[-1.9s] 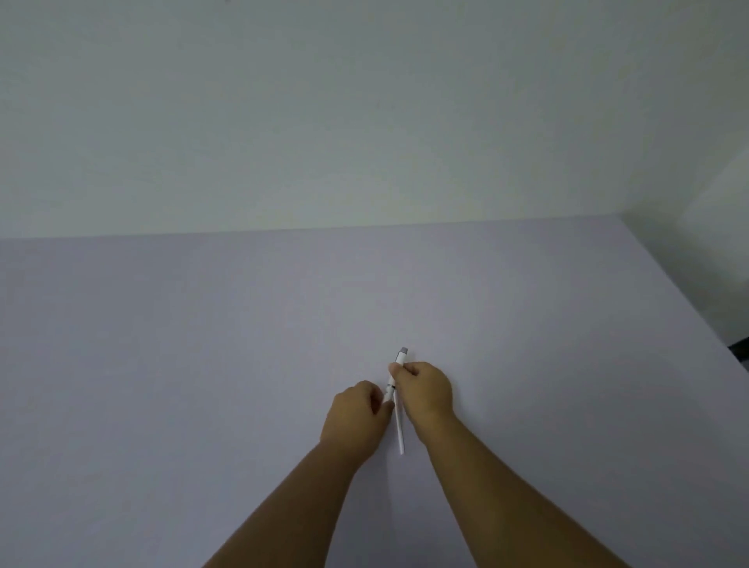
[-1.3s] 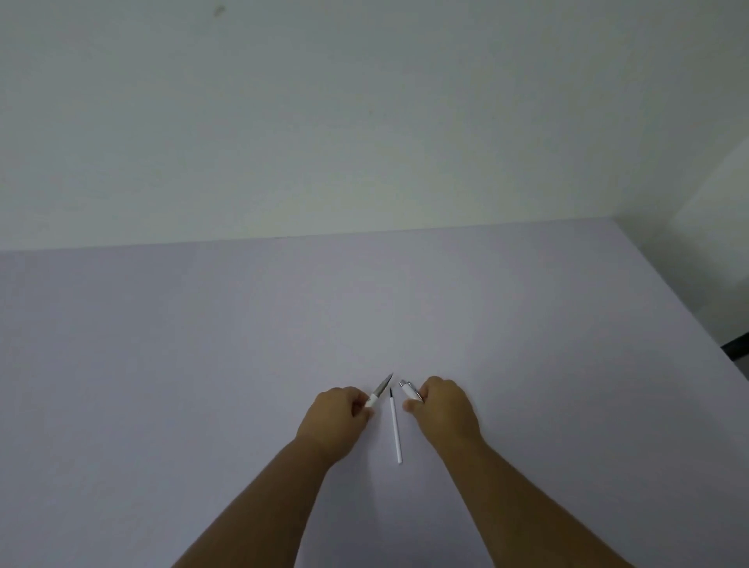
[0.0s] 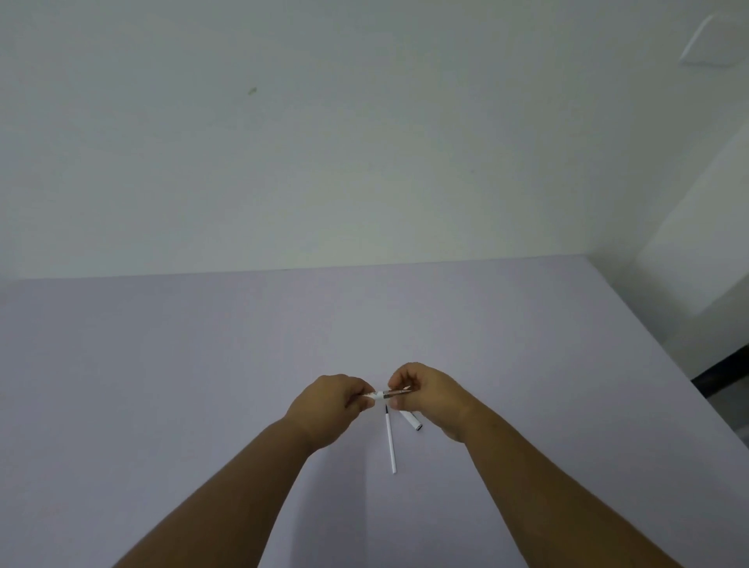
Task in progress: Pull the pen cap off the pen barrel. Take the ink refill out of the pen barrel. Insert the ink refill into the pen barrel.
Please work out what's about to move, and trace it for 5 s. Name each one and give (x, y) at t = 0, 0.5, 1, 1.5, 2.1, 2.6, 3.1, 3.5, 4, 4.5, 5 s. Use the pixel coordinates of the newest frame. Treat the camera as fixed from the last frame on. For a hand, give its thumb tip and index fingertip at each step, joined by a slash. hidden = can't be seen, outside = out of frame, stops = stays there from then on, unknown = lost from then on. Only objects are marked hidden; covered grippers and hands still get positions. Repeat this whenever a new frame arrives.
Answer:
white pen barrel: (371, 396) (377, 392) (378, 393) (378, 394) (362, 396) (354, 415) (368, 413) (362, 418) (362, 417) (352, 418) (351, 421)
silver pen tip section: (398, 392) (393, 392) (394, 393) (397, 394) (426, 370) (414, 405) (403, 440) stops
clear ink refill with dark ink: hidden hidden hidden hidden (383, 379) (374, 399) (394, 393) (439, 419) (438, 427) (428, 400) hidden
white ink refill: (391, 439) (391, 439) (391, 439) (391, 439) (391, 439) (391, 439) (391, 439) (391, 439) (391, 439) (390, 433) (383, 394)
left hand: (369, 392)/(373, 396) (373, 387)/(376, 391) (373, 389)/(377, 393) (375, 391)/(377, 394) (362, 397)/(373, 389) (356, 415)/(365, 409) (371, 412)/(380, 406) (359, 421)/(365, 416) (360, 420)/(366, 413) (353, 419)/(354, 416) (349, 425)/(351, 422)
right hand: (387, 396)/(388, 390) (391, 389)/(391, 389) (391, 384)/(394, 391) (393, 382)/(395, 390) (415, 373)/(421, 372) (398, 431)/(406, 437) (393, 388)/(388, 392) (431, 404)/(437, 409) (431, 411)/(437, 410) (385, 407)/(392, 413) (390, 379)/(389, 391)

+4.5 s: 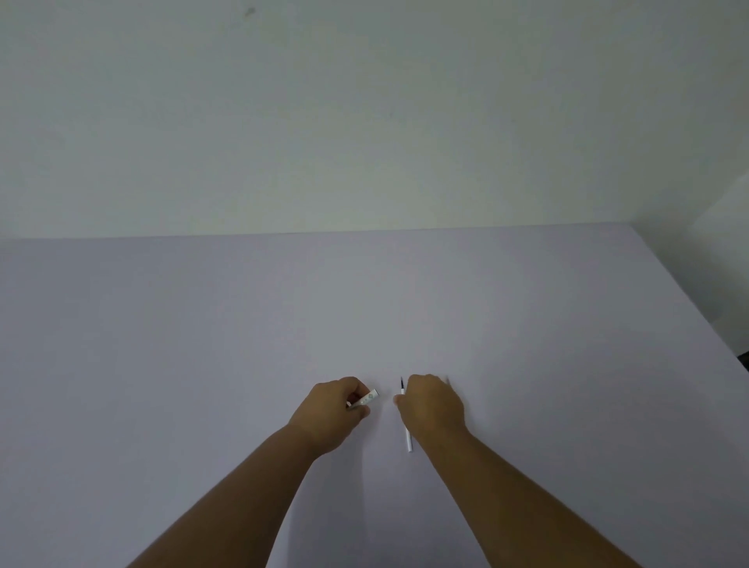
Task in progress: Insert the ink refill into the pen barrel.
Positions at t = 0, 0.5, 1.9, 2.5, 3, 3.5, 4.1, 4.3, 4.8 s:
white pen barrel: (365, 399) (364, 403) (371, 395) (379, 396) (380, 399) (378, 396) (384, 387) stops
silver pen tip section: (421, 428) (421, 428) (434, 348) (413, 372) (407, 394) (405, 394) (407, 384) stops
white ink refill: (405, 415) (399, 375) (388, 380) (394, 381) hidden hidden hidden hidden hidden
left hand: (366, 401)/(367, 397) (362, 406)/(364, 403) (372, 400)/(383, 386) (378, 402)/(382, 397) (376, 402)/(383, 400) (371, 397)/(380, 397) (375, 383)/(384, 395) (375, 387)/(384, 389) (382, 385)/(390, 385)
right hand: (401, 387)/(408, 393) (407, 360)/(406, 372) (429, 349)/(424, 350) (410, 371)/(408, 371) (405, 396)/(403, 393) (401, 387)/(403, 396) (407, 370)/(404, 377) stops

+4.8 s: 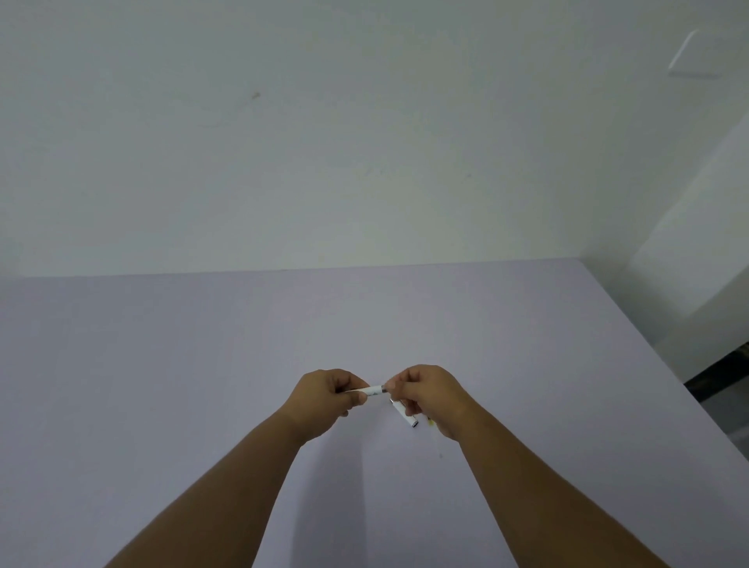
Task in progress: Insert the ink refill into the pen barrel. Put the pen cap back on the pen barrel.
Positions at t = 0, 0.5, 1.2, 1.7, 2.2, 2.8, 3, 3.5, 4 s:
white pen barrel: (367, 391) (370, 388) (371, 388) (370, 384) (349, 407) (365, 413) (366, 413) (370, 425) (374, 437)
white pen cap: (404, 412) (404, 412) (404, 412) (404, 412) (391, 395) (378, 340) (374, 355) (378, 370) (372, 383)
silver pen tip section: (387, 388) (390, 384) (392, 385) (391, 379) (352, 367) (375, 375) hidden hidden hidden
left hand: (363, 394)/(369, 394) (366, 391)/(372, 391) (368, 392)/(373, 391) (366, 388)/(369, 391) (353, 400)/(355, 400) (372, 409)/(372, 403) (372, 408)/(374, 403) (374, 417)/(379, 414) (377, 429)/(372, 424)
right hand: (386, 380)/(385, 390) (389, 379)/(386, 385) (388, 384)/(389, 391) (394, 368)/(392, 376) (392, 406)/(401, 401) (386, 341)/(384, 347) (378, 355)/(378, 363) (379, 368)/(378, 378) (431, 415)/(435, 422)

